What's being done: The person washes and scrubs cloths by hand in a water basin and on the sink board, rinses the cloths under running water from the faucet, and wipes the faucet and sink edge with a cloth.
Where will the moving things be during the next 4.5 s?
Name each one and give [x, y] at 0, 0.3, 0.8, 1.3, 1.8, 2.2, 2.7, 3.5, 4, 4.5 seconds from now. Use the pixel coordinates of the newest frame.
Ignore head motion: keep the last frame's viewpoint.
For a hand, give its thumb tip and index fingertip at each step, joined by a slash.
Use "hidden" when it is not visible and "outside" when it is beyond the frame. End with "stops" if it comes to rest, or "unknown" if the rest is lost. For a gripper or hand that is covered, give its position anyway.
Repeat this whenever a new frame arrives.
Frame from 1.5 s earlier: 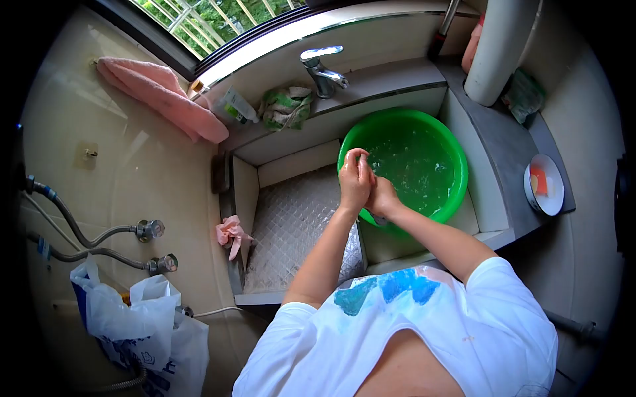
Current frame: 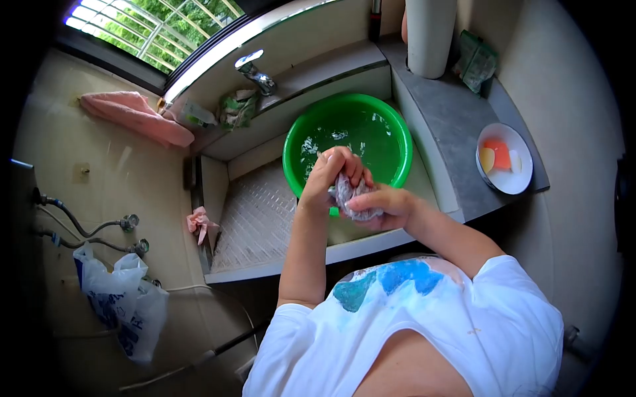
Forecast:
white and lilac patterned cloth: [356, 198] [372, 176] [359, 175] [329, 184] [325, 173] [352, 160] [401, 190] [412, 200] [414, 192] [410, 187]
green and white rag: [238, 108] [238, 108] [238, 108] [238, 108] [238, 108] [238, 108] [247, 106] [366, 51] [348, 67] [242, 118]
left hand: [337, 147]/[348, 174] [369, 130]/[372, 156] [330, 149]/[344, 161] [287, 169]/[327, 123] [339, 132]/[343, 148] [307, 117]/[308, 116] [261, 109]/[247, 97] [381, 53]/[370, 37] [352, 83]/[358, 65] [243, 131]/[238, 117]
right hand: [349, 201]/[340, 195] [363, 198]/[364, 185] [362, 193]/[365, 157] [348, 167]/[321, 191] [323, 204]/[326, 187] [347, 181]/[356, 156] [397, 205]/[411, 185] [406, 212]/[423, 191] [403, 209]/[422, 184] [401, 202]/[420, 179]

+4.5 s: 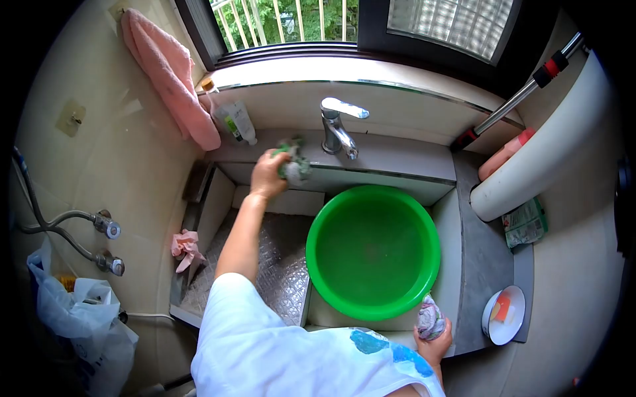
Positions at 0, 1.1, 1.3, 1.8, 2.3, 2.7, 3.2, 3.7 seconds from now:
white and lilac patterned cloth: [429, 320] [429, 321] [428, 321] [430, 321] [430, 321] [435, 320] [437, 350] outside
green and white rag: [291, 163] [421, 88] [437, 94] [338, 139] [308, 140] [305, 150] stops
left hand: [285, 178]/[289, 161] [440, 102]/[432, 69] [445, 107]/[452, 83] [330, 149]/[337, 112] [318, 163]/[308, 135] [390, 256]/[400, 241] [438, 352]/[445, 328] outside/[455, 392]
right hand: [416, 330]/[440, 316] [414, 331]/[439, 318] [414, 330]/[440, 318] [416, 332]/[441, 319] [418, 329]/[443, 319] [420, 329]/[446, 317] [417, 366]/[445, 346] outside/[456, 386]

